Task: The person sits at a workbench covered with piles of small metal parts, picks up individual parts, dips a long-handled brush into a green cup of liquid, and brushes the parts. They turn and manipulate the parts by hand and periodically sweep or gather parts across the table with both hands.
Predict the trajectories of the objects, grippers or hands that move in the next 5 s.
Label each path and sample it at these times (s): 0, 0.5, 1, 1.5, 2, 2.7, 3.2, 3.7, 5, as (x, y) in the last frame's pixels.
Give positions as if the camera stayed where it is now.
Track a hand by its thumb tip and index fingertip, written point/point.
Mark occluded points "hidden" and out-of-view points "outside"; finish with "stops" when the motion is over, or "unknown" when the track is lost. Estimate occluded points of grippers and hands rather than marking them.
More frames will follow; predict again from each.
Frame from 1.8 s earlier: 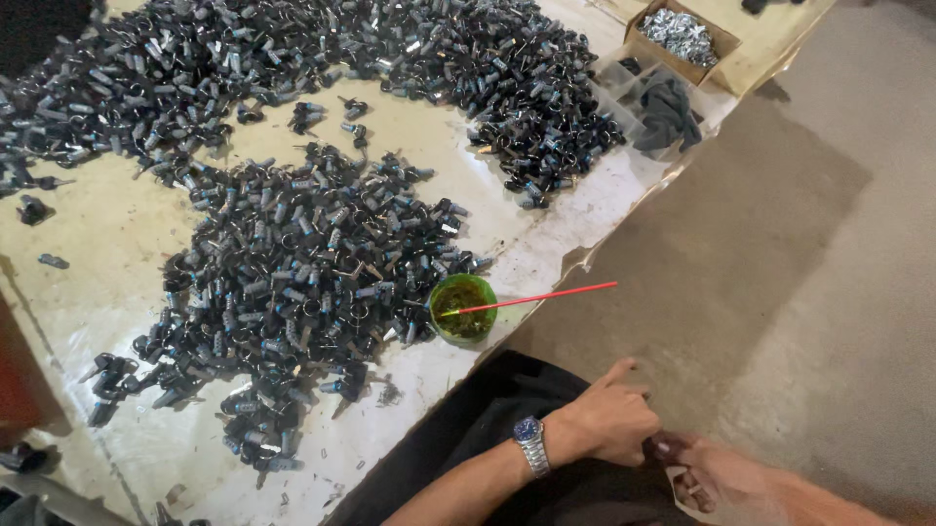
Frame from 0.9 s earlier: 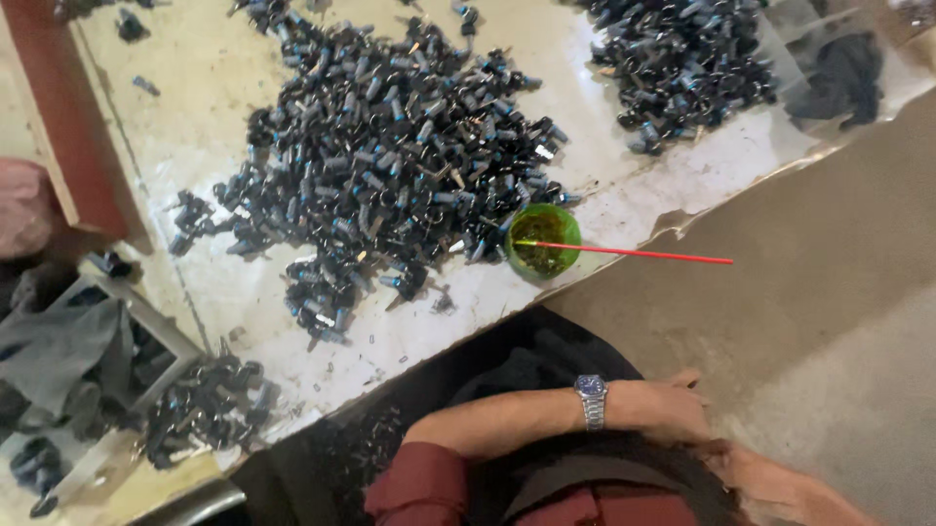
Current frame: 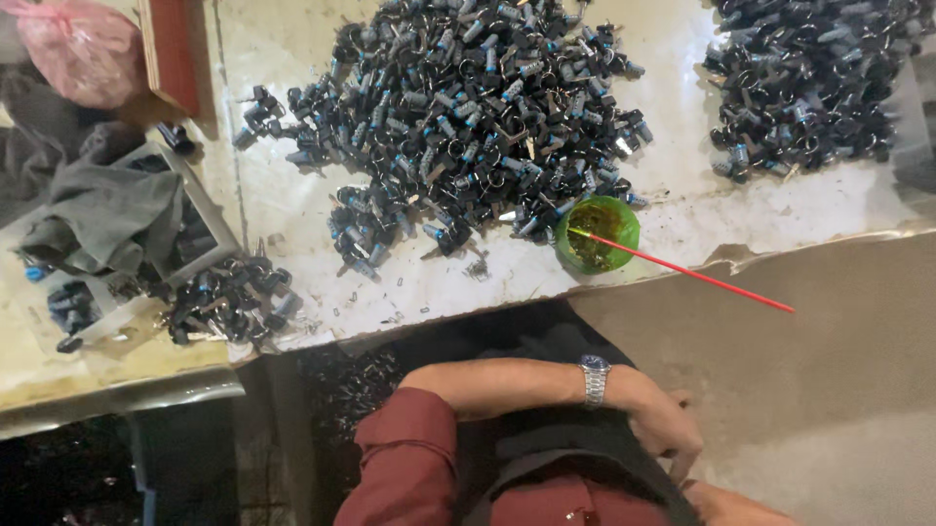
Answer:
left hand: (646, 468)/(664, 496) (659, 419)/(665, 432) (688, 446)/(679, 435) (658, 413)/(667, 409) (650, 417)/(657, 410) (643, 411)/(655, 408) (640, 414)/(658, 413) (642, 416)/(651, 416) (639, 418)/(652, 423)
right hand: (703, 481)/(706, 454) (668, 452)/(668, 418) (700, 511)/(698, 461) (705, 501)/(705, 469) (690, 475)/(691, 453) (666, 476)/(665, 449) (653, 470)/(662, 452) (676, 480)/(681, 469) (690, 485)/(691, 481)

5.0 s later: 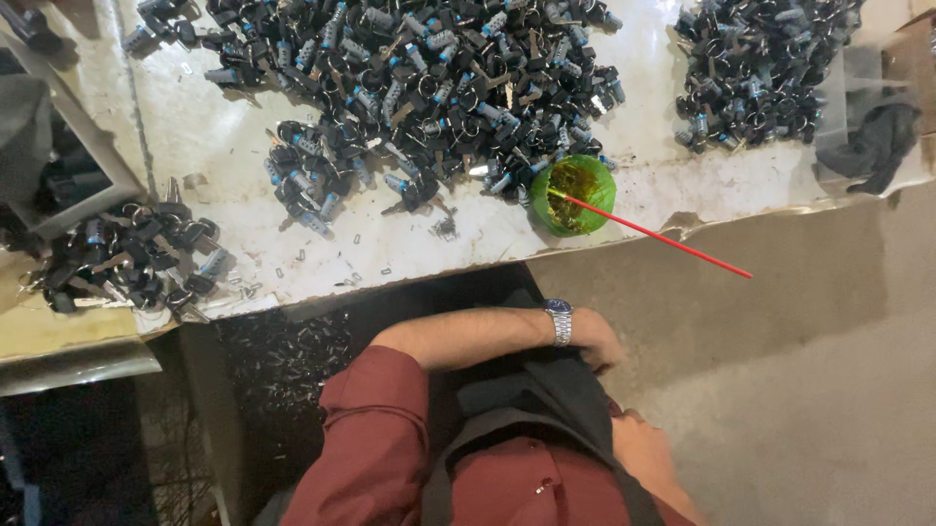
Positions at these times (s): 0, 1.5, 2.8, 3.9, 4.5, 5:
small dark red sachet: hidden (560, 345) hidden hidden (316, 473) outside
left hand: (575, 373)/(586, 376) (549, 350)/(549, 332) outside outside (278, 509)/(279, 499) outside
right hand: (614, 429)/(614, 424) (580, 335)/(571, 332) (681, 488)/(654, 475) (670, 512)/(658, 485) (481, 346)/(471, 350) (491, 323)/(478, 318)

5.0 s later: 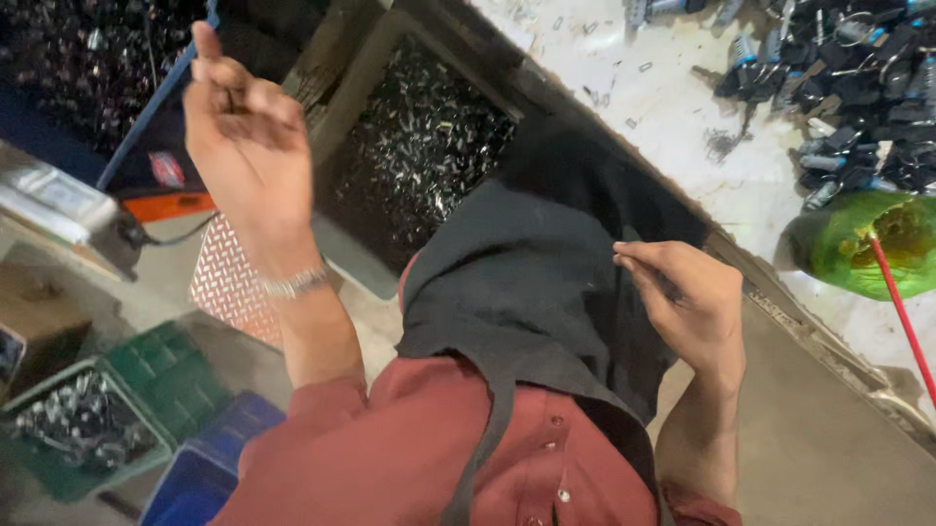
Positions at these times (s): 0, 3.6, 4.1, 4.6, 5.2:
right hand: (625, 261)/(624, 245) (710, 206)/(714, 205) (688, 199)/(686, 204) (701, 262)/(691, 255) (774, 188)/(766, 182)

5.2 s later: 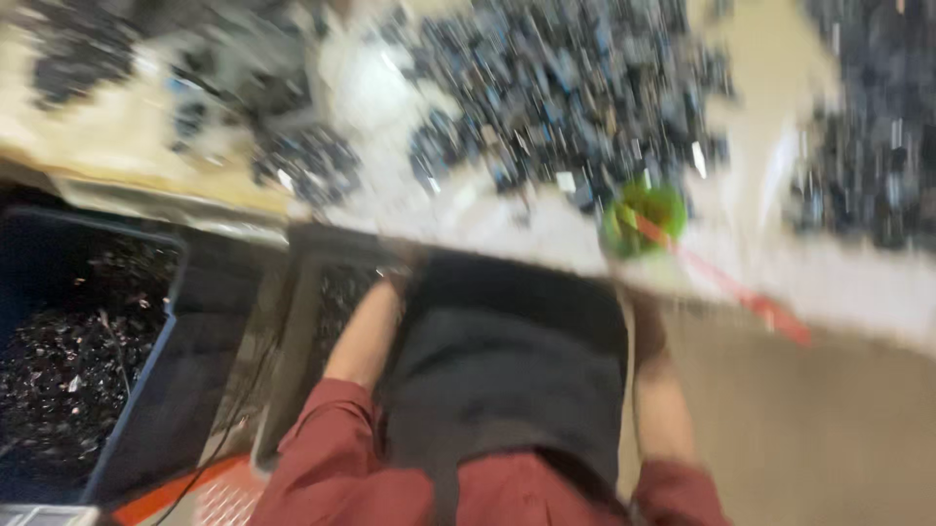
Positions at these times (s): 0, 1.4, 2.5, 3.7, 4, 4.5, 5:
grey and blue lock cylinder with key: hidden hidden hidden (420, 179) (430, 180) (530, 300) (550, 315)
left hand: (444, 211)/(440, 209) (449, 193)/(447, 193) (428, 243)/(428, 240) (434, 189)/(410, 183) (426, 194)/(416, 181) (513, 292)/(536, 292) (537, 321)/(542, 321)
right hand: (622, 227)/(616, 227) (603, 234)/(593, 228) (571, 282)/(571, 276) (522, 265)/(537, 235) (546, 246)/(545, 234) (558, 299)/(564, 290) (562, 323)/(574, 317)

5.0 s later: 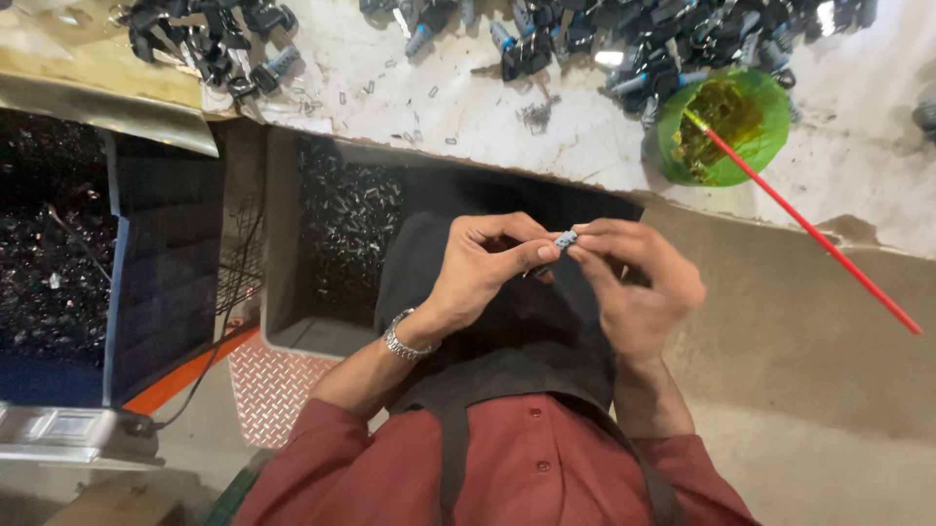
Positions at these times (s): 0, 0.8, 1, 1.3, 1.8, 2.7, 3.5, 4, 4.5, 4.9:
red long-handled brush: (803, 222) (795, 234) (818, 246) (733, 246) (744, 267) (785, 223) (802, 224) stops
grey and blue lock cylinder with key: (563, 241) (524, 201) (516, 198) (565, 200) (564, 203) hidden hidden hidden hidden hidden
grey and blue lock cylinder with key: hidden hidden hidden hidden hidden hidden (478, 194) (497, 185) (555, 223) (568, 223)
left hand: (546, 249)/(553, 248) (508, 193)/(519, 209) (501, 183)/(521, 201) (544, 184)/(562, 203) (543, 186)/(563, 204) (476, 74)/(497, 25) (456, 186)/(467, 178) (498, 207)/(496, 168) (551, 242)/(542, 208) (557, 241)/(553, 215)
right hand: (576, 249)/(591, 246) (804, 247)/(775, 233) (838, 281)/(813, 257) (787, 278)/(760, 262) (787, 288)/(765, 275) (780, 234)/(774, 225) (560, 204)/(581, 167) (563, 170)/(577, 150) (581, 222)/(586, 210) (581, 232)/(595, 223)

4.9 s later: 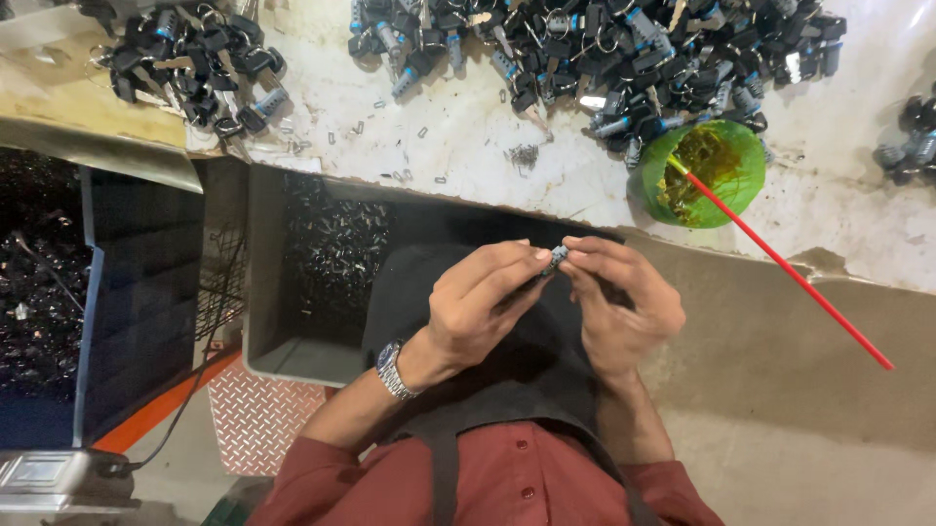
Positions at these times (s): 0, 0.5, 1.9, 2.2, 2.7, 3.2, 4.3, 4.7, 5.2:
red long-handled brush: (780, 262) (782, 276) (763, 236) (782, 258) stops
grey and blue lock cylinder with key: hidden hidden hidden hidden hidden hidden (535, 237) (566, 254) (536, 230)
left hand: (546, 275)/(541, 252) (537, 265)/(535, 237) (427, 219)/(409, 187) outside outside outside (535, 254)/(522, 231) (556, 264)/(552, 246) (535, 242)/(530, 221)
right hand: (568, 264)/(582, 256) (794, 283)/(763, 261) (788, 248)/(763, 237) (691, 260)/(680, 253) (604, 250)/(596, 238) (573, 261)/(565, 250) (573, 254)/(575, 243) (581, 256)/(591, 256) (763, 270)/(765, 250)

